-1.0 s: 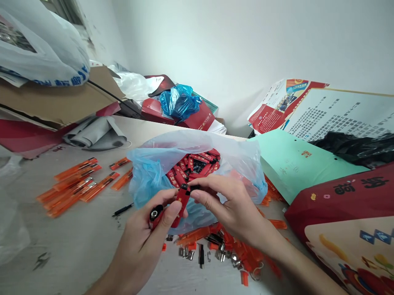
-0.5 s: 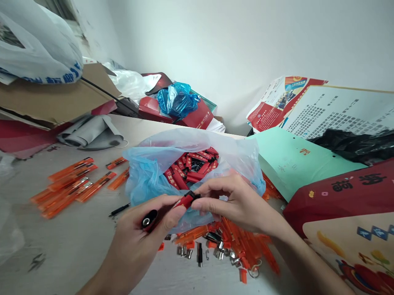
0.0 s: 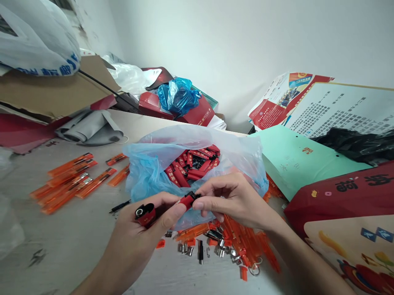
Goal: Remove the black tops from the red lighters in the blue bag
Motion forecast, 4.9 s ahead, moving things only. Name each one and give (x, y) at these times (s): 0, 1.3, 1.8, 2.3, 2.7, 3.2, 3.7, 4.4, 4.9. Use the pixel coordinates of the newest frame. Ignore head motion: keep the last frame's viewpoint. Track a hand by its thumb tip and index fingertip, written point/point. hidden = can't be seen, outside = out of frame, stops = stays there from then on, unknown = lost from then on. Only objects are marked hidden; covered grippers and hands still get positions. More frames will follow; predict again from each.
red lighter with black top: (146, 216) (162, 204) (165, 204) (161, 202) (159, 199) (157, 194) (157, 190) (129, 195) (112, 197)
red lighter with black top: (185, 202) (178, 212) (179, 210) (177, 209) (172, 211) (167, 209) (166, 208) (185, 184) (185, 185)
left hand: (185, 201)/(182, 217) (187, 192)/(167, 220) (188, 196)/(166, 223) (187, 197)/(161, 223) unknown
right hand: (191, 210)/(194, 206) (195, 194)/(201, 204) (195, 197)/(195, 208) (195, 194)/(194, 206) (192, 199)/(185, 203) (192, 200)/(181, 194) (192, 197)/(185, 190) (206, 181)/(201, 176) (206, 181)/(201, 176)

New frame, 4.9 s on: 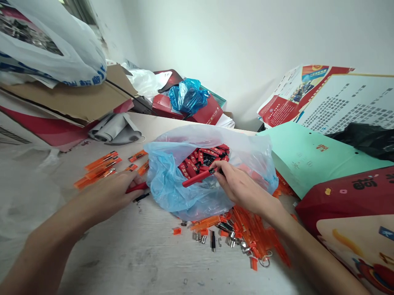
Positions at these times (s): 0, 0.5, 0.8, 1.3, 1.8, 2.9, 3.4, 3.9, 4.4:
red lighter with black top: (198, 179) (185, 195) (185, 196) (180, 194) (172, 194) hidden hidden (174, 166) (173, 195)
left hand: (149, 184)/(141, 192) (191, 189)/(191, 188) (195, 194)/(198, 196) (189, 196)/(189, 194) (180, 190)/(174, 203) (194, 161)/(204, 166) (210, 159)/(213, 159) (182, 152)/(185, 162) (177, 189)/(177, 203)
right hand: (216, 175)/(212, 171) (205, 190)/(200, 187) (202, 195)/(196, 187) (209, 178)/(214, 185) (218, 170)/(214, 171) unknown

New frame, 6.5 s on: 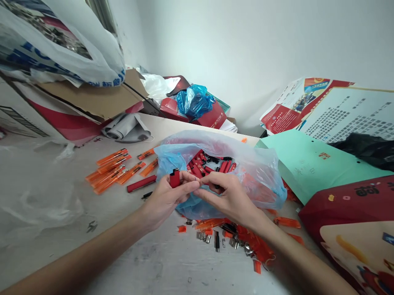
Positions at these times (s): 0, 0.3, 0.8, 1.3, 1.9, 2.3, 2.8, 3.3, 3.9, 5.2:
red lighter with black top: (175, 179) (180, 185) (183, 188) (186, 182) (192, 185) (193, 187) (194, 189) (197, 192) (196, 193) (196, 189)
small black igniter piece: (203, 180) (205, 176) (204, 177) (208, 173) (204, 179) (202, 182) hidden hidden hidden hidden
black lighter cap: (215, 188) (225, 181) (227, 184) (235, 178) (233, 184) (228, 193) (228, 194) (228, 194) (227, 195) hidden
left hand: (200, 181)/(195, 188) (196, 181)/(198, 179) (199, 185)/(198, 187) (192, 183)/(199, 183) (197, 188)/(199, 191) (198, 190)/(204, 190) (197, 193)/(201, 198) (203, 196)/(201, 204) (201, 196)/(201, 205) (198, 194)/(199, 204)
right hand: (195, 192)/(197, 190) (202, 184)/(205, 184) (203, 183)/(203, 183) (212, 174)/(213, 177) (209, 179)/(207, 182) (204, 186)/(199, 185) (204, 188)/(200, 188) (208, 192)/(204, 194) (207, 192)/(206, 199) (209, 195)/(203, 191)

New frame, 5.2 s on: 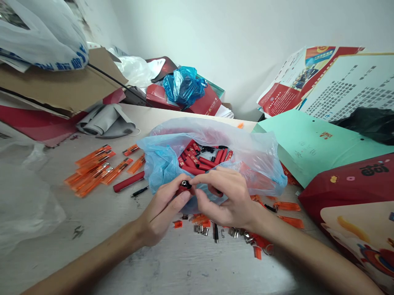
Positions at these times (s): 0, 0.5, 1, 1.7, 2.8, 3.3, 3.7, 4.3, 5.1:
red lighter with black top: (184, 186) (174, 182) (173, 182) (177, 188) (162, 183) (163, 187) (164, 186) (182, 187) (182, 191)
black lighter cap: hidden hidden hidden hidden (190, 179) (192, 180) (191, 180) (191, 184) (189, 188)
left hand: (187, 190)/(190, 200) (189, 187)/(182, 193) (197, 192)/(190, 186) (193, 191)/(195, 185) (186, 182)/(182, 181) (187, 183)/(184, 185) (188, 184)/(184, 186) (191, 193)/(196, 191) (191, 194)/(192, 198)
right hand: (199, 191)/(191, 188) (195, 180)/(181, 169) (186, 186)/(187, 169) (187, 188)/(187, 169) (190, 187)/(185, 179) (189, 187)/(186, 178) (188, 188)/(190, 178) (191, 189)/(188, 182) (189, 195)/(190, 186)

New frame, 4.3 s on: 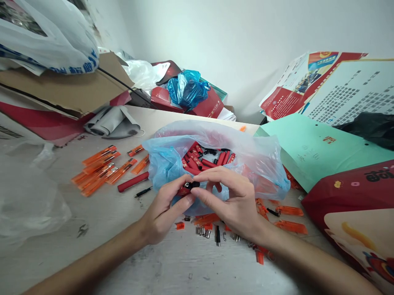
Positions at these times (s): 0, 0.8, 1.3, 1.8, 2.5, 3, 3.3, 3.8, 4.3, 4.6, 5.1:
red lighter with black top: (185, 188) (186, 192) (185, 192) (184, 192) (178, 187) (172, 191) (169, 188) (168, 186) (168, 190) (168, 199) (175, 209)
left hand: (194, 194)/(199, 193) (194, 196)/(195, 199) (192, 197)/(193, 200) (191, 196)/(190, 203) (186, 189)/(186, 201) (181, 182)/(178, 197) (175, 179)/(177, 193) (174, 176)/(176, 187) (175, 183)/(175, 195) (179, 198)/(166, 207) (190, 211)/(176, 215)
right hand: (195, 191)/(193, 183) (193, 196)/(195, 187) (192, 197)/(190, 193) (194, 197)/(189, 201) (194, 193)/(184, 192) (197, 188)/(192, 184) (199, 186)/(195, 182) (200, 184)/(197, 179) (206, 175)/(204, 172) (206, 175)/(203, 174) (193, 196)/(190, 192)

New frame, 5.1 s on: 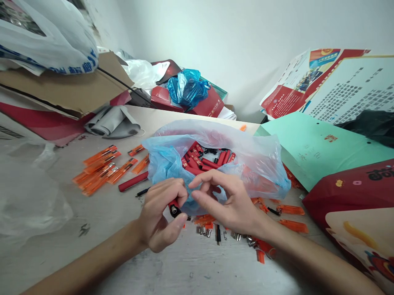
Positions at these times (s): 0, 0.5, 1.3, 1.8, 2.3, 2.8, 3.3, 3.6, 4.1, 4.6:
red lighter with black top: (175, 208) (181, 191) (189, 203) (220, 177) (220, 177) (219, 180) (217, 186) (212, 186) (216, 183) (214, 196)
left hand: (190, 211)/(176, 214) (188, 194)/(190, 193) unknown
right hand: (193, 195)/(190, 192) (194, 189)/(191, 188) (185, 183)/(187, 221) (220, 167)/(224, 190) (220, 167)/(223, 188) (219, 167)/(223, 193) (215, 174)/(221, 198) (212, 173)/(217, 199) (215, 173)/(221, 196) (214, 185)/(217, 209)

